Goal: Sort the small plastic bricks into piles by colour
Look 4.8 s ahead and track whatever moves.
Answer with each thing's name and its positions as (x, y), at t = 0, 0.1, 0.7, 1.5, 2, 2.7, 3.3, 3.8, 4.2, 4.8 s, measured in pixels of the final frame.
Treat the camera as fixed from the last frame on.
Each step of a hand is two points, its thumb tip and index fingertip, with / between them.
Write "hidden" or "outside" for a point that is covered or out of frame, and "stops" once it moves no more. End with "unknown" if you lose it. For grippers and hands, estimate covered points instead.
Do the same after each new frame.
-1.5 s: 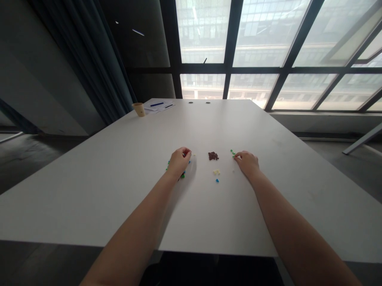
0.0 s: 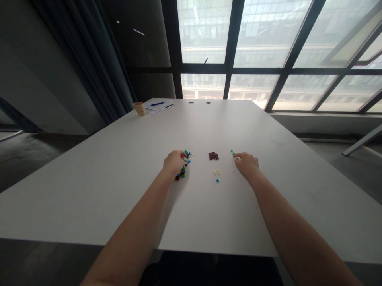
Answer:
small blue brick: hidden hidden hidden (213, 162) (222, 180) (219, 181) stops
left hand: (182, 158)/(186, 158) (183, 160)/(187, 159) (193, 160)/(193, 160) (213, 163)/(212, 162) (203, 158)/(202, 157) (184, 165)/(187, 166) (184, 172)/(184, 172) (188, 161)/(191, 163) (208, 163)/(209, 163) (212, 165)/(212, 166)
right hand: (237, 159)/(234, 158) (237, 159)/(234, 157) (238, 157)/(235, 157) (216, 163)/(214, 161) (226, 180)/(225, 180) (224, 182)/(222, 183) (224, 176)/(223, 178) (223, 174)/(223, 176) (218, 166)/(215, 164) (216, 166)/(214, 164)

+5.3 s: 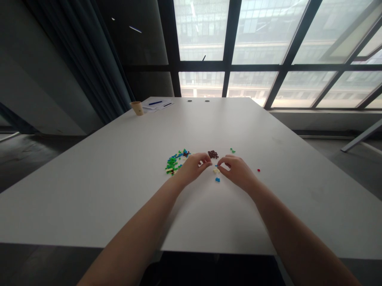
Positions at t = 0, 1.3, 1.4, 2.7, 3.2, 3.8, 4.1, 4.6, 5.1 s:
long green brick: hidden hidden hidden (204, 157) (213, 160) (235, 155) stops
left hand: (212, 162)/(211, 165) (179, 156)/(183, 156) (179, 164)/(182, 164) (203, 158)/(206, 159) (212, 161)/(213, 156) (211, 160)/(213, 158) (206, 158)/(209, 155) (185, 163)/(185, 161) unknown
right hand: (220, 167)/(218, 168) (226, 174)/(223, 176) (226, 169)/(223, 172) (222, 162)/(220, 160) (217, 163)/(215, 161) (239, 156)/(238, 156) (239, 154)/(239, 153) (226, 161)/(234, 169) (227, 161)/(235, 168)

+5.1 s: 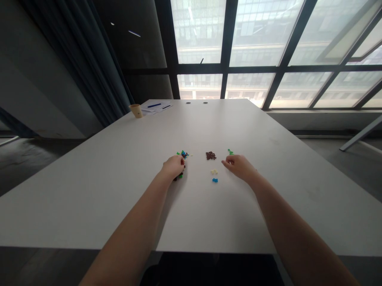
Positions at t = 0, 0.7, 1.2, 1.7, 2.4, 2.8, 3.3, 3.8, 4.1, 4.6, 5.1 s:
tiny whitish brick: hidden (211, 162) (212, 163) (211, 163) (234, 172) stops
right hand: (223, 162)/(231, 168) (215, 165)/(213, 161) (214, 165)/(213, 163) (214, 164)/(213, 163) (235, 171)/(235, 171) (234, 157)/(237, 163) (231, 156)/(235, 161) (213, 165)/(211, 162) (215, 163)/(212, 163) stops

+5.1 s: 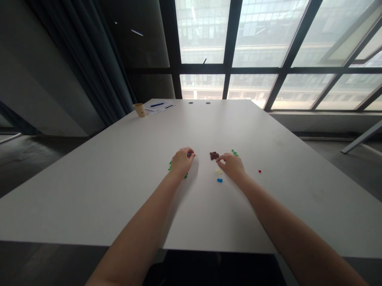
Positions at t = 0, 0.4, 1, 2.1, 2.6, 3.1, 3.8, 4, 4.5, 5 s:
small cream brick: hidden hidden hidden hidden (218, 163) (220, 164) (223, 170) (222, 172) hidden hidden
small cream brick: hidden hidden hidden hidden hidden hidden hidden hidden (199, 161) (214, 160)
left hand: (195, 154)/(194, 155) (190, 153)/(191, 154) (185, 168)/(186, 168) (188, 161)/(189, 162) (218, 163)/(216, 162) (220, 165)/(216, 165) (192, 160)/(194, 159) (189, 163)/(191, 162) (201, 161)/(200, 162) (211, 160)/(211, 162)
right hand: (219, 161)/(217, 162) (221, 157)/(219, 157) (242, 158)/(239, 157) (237, 159)/(234, 159) (224, 166)/(221, 161) (222, 166)/(220, 164) (227, 169)/(224, 170) (233, 163)/(230, 164) (234, 161)/(232, 162) (232, 160)/(229, 161)

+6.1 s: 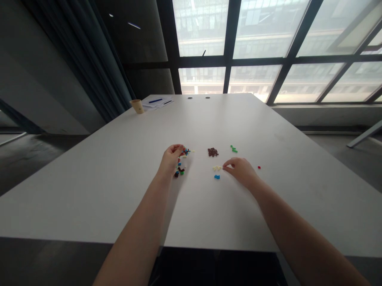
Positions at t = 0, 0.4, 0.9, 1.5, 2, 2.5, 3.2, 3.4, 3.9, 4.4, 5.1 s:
small cream brick: hidden hidden hidden (210, 159) (212, 161) (214, 163) (220, 169) (220, 169) hidden hidden hidden
left hand: (185, 144)/(184, 147) (188, 154)/(188, 154) (186, 167)/(186, 168) (208, 158)/(208, 160) (211, 160)/(211, 163) (213, 161)/(215, 164) (198, 148)/(197, 150) (198, 148)/(196, 150) (187, 164)/(186, 163) (188, 166)/(187, 166) (214, 164)/(213, 156)
right hand: (225, 167)/(223, 168) (230, 157)/(230, 159) (231, 156)/(232, 161) (228, 157)/(228, 161) (227, 157)/(226, 161) (218, 164)/(216, 163) (224, 170)/(221, 170) (223, 169)/(220, 170) (234, 158)/(232, 159) (234, 158)/(232, 159) (218, 164)/(216, 160)

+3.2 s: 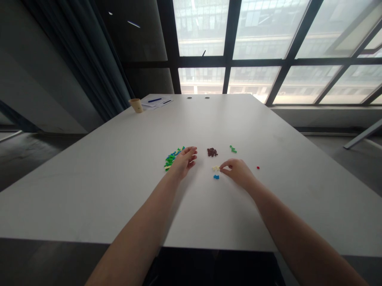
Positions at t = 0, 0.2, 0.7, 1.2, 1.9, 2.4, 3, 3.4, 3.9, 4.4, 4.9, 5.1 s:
dark brown brick: hidden hidden hidden hidden (214, 161) (217, 159) (222, 158) (216, 159) (214, 157) hidden hidden hidden
left hand: (197, 147)/(196, 149) (198, 148)/(195, 150) (186, 164)/(185, 163) (187, 166)/(186, 166) (213, 163)/(212, 156) (215, 163)/(214, 157) (196, 152)/(198, 148) (180, 155)/(183, 154) (184, 153)/(185, 154) (209, 159)/(211, 158) (208, 158)/(209, 158) (205, 157)/(207, 157)
right hand: (223, 169)/(220, 170) (222, 169)/(219, 170) (233, 158)/(232, 159) (233, 157)/(231, 159) (217, 163)/(215, 160) (219, 162)/(218, 160) (225, 159)/(224, 158) (219, 159)/(218, 159) (231, 152)/(231, 153) (215, 161)/(214, 158) (217, 159)/(215, 159) (218, 159)/(216, 159)

